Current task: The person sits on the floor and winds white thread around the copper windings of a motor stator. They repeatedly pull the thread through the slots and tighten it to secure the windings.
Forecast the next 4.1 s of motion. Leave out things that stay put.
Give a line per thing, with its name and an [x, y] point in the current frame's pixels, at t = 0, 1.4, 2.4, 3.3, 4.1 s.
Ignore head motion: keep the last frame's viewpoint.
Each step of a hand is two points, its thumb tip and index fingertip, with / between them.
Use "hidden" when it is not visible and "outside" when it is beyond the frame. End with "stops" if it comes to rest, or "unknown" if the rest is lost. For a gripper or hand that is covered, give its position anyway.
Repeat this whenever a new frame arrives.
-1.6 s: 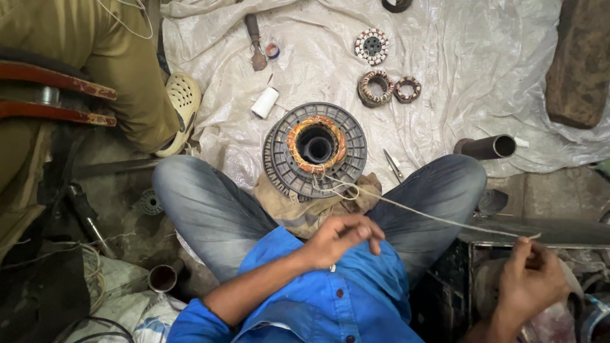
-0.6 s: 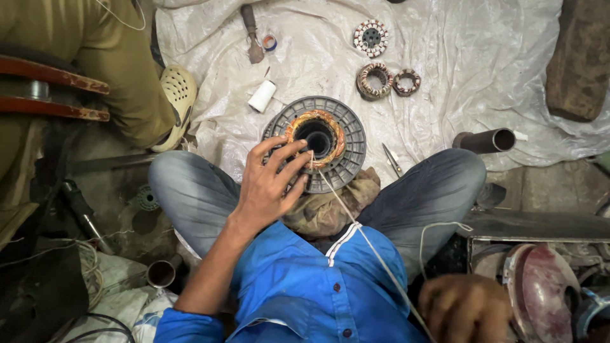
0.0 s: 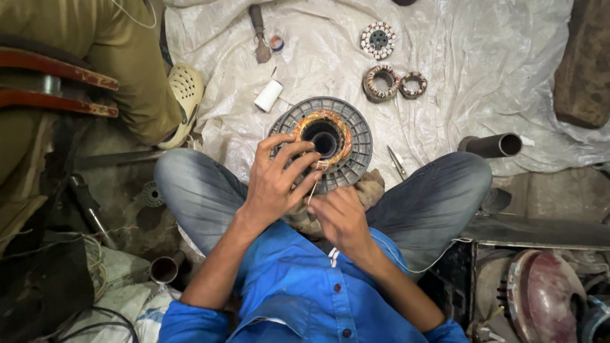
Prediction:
large motor stator with copper windings: [321, 139] [324, 142] [331, 151] [322, 150] [328, 148]
length of white thread: [312, 195] [322, 201] [324, 194] [331, 165] [377, 219]
left hand: [318, 173]/[317, 156] [324, 174]/[325, 158] [317, 191]/[327, 169] [326, 189]/[317, 174] [336, 237]/[334, 226]
right hand: [314, 209]/[313, 199] [316, 221]/[323, 215] [330, 232]/[325, 235] [347, 123]/[342, 140] [425, 209]/[422, 202]

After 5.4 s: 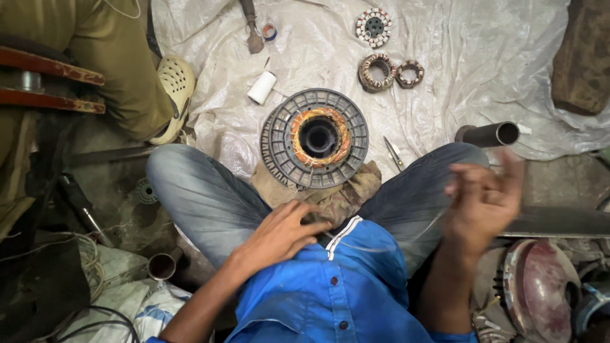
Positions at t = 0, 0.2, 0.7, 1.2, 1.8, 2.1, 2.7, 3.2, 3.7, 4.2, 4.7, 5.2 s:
large motor stator with copper windings: [320, 137] [320, 137] [320, 137] [320, 134] [325, 159] [325, 159] [324, 158] [321, 147] [322, 134] stops
length of white thread: [381, 250] [343, 234] [333, 199] [326, 205] [323, 201] [323, 201] [325, 200] [315, 198] [320, 193] [317, 201] [357, 172] [333, 173]
left hand: [316, 242]/[326, 226] [311, 247]/[316, 236] [328, 203]/[326, 194] [317, 176]/[296, 129] [310, 181]/[311, 173] [312, 179]/[313, 175] [312, 181]/[312, 174] [315, 178]/[309, 150] [321, 194]/[319, 187] [342, 227]/[343, 225] [341, 243]/[352, 234] [319, 213]/[335, 214]
right hand: [468, 172]/[485, 158] [384, 176]/[386, 174] [343, 192]/[349, 183] [365, 172]/[369, 167] [350, 182]/[355, 180] [345, 185]/[353, 182] [343, 191]/[354, 188] [330, 168]/[329, 159] [345, 166]/[349, 146] [342, 248]/[348, 235] [445, 199]/[440, 213] [362, 183]/[370, 164]

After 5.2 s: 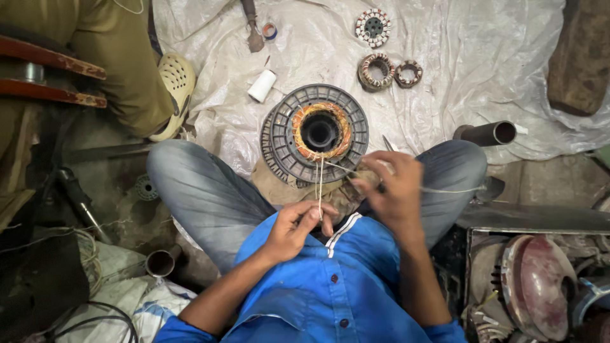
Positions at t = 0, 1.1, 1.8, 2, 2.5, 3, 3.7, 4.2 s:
length of white thread: [334, 171] [330, 208] [324, 182] [324, 182] [326, 181] [329, 155] [332, 160] [322, 192]
left hand: [319, 212]/[335, 213] [330, 267]/[334, 257] [328, 178]/[326, 154] [329, 178]/[325, 155] [320, 178]/[318, 157] [325, 181]/[312, 165] [317, 174]/[310, 163] [310, 182]/[309, 166]
right hand: [362, 182]/[370, 163] [324, 194]/[315, 188] [335, 209]/[327, 215] [324, 217]/[320, 224] [362, 228]/[350, 226] [350, 104]/[339, 125] [368, 144]/[353, 159] [332, 249]/[333, 249]

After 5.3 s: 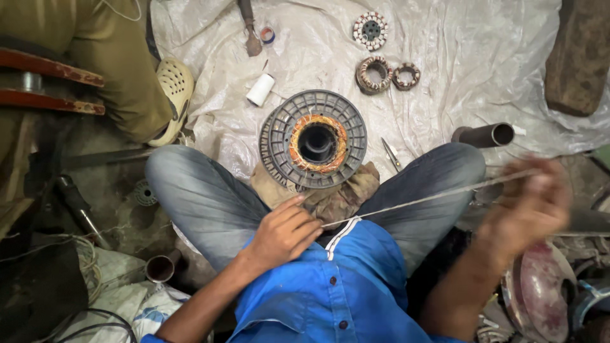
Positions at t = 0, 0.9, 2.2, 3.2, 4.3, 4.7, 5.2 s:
large motor stator with copper windings: [317, 143] [317, 143] [317, 143] [317, 143] [318, 162] stops
length of white thread: [410, 203] [380, 214] [348, 189] [324, 190] stops
left hand: [320, 232]/[318, 223] [319, 242]/[322, 235] [330, 211]/[327, 192] [311, 189]/[304, 188] [307, 191]/[304, 179] stops
right hand: [545, 174]/[545, 163] [447, 179]/[445, 171] [367, 191]/[366, 185] [345, 191]/[343, 178] [342, 185]/[353, 186] [340, 187]/[353, 188] [336, 193]/[350, 191]

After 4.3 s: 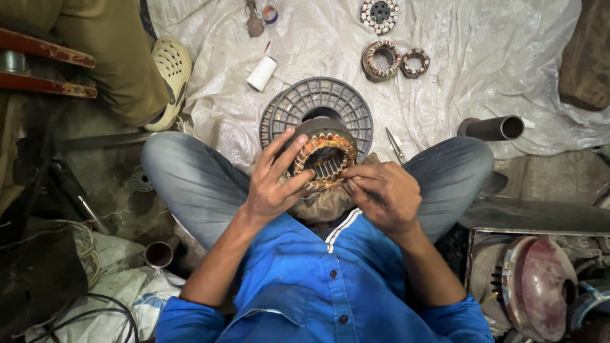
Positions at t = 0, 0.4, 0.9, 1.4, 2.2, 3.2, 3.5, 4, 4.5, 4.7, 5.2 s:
large motor stator with copper windings: [323, 154] [322, 155] [324, 155] [323, 155] [321, 130] stops
length of white thread: [334, 187] [334, 187] [333, 187] [322, 187] [317, 184] [336, 181] [335, 180] [334, 195] [330, 195] [347, 165] [417, 228]
left hand: [311, 184]/[309, 172] [311, 181]/[309, 174] [310, 181]/[308, 175] [314, 182]/[309, 174] [318, 202]/[314, 192] [347, 236]/[352, 240] [325, 203]/[331, 186] [321, 195]/[326, 194] [332, 231]/[341, 233] [337, 225]/[340, 231] [314, 223]/[316, 206]
right hand: [348, 179]/[359, 180] [346, 181]/[359, 183] [342, 187]/[356, 186] [334, 180]/[342, 178] [345, 173]/[353, 152] [344, 191]/[339, 184] [349, 206]/[345, 200] [357, 189]/[354, 184] [379, 204]/[371, 201] [439, 182]/[423, 183] [467, 216]/[464, 209]

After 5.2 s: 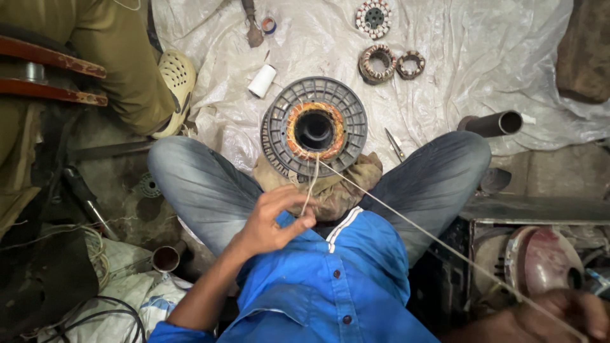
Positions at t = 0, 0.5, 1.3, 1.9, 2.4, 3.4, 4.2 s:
length of white thread: [415, 226] [318, 183] [334, 222] [327, 181] [327, 184] [330, 143] [326, 188]
left hand: [310, 221]/[312, 205] [320, 230]/[329, 209] [332, 232]/[342, 217] [314, 256]/[315, 251] [318, 179]/[326, 154] [324, 175]/[315, 161] [321, 171]/[316, 156]
right hand: [467, 214]/[463, 207] [349, 190]/[362, 168] [405, 337]/[388, 321] [327, 187]/[318, 183] [338, 214]/[333, 210] [359, 88]/[350, 109] [342, 210]/[341, 216]

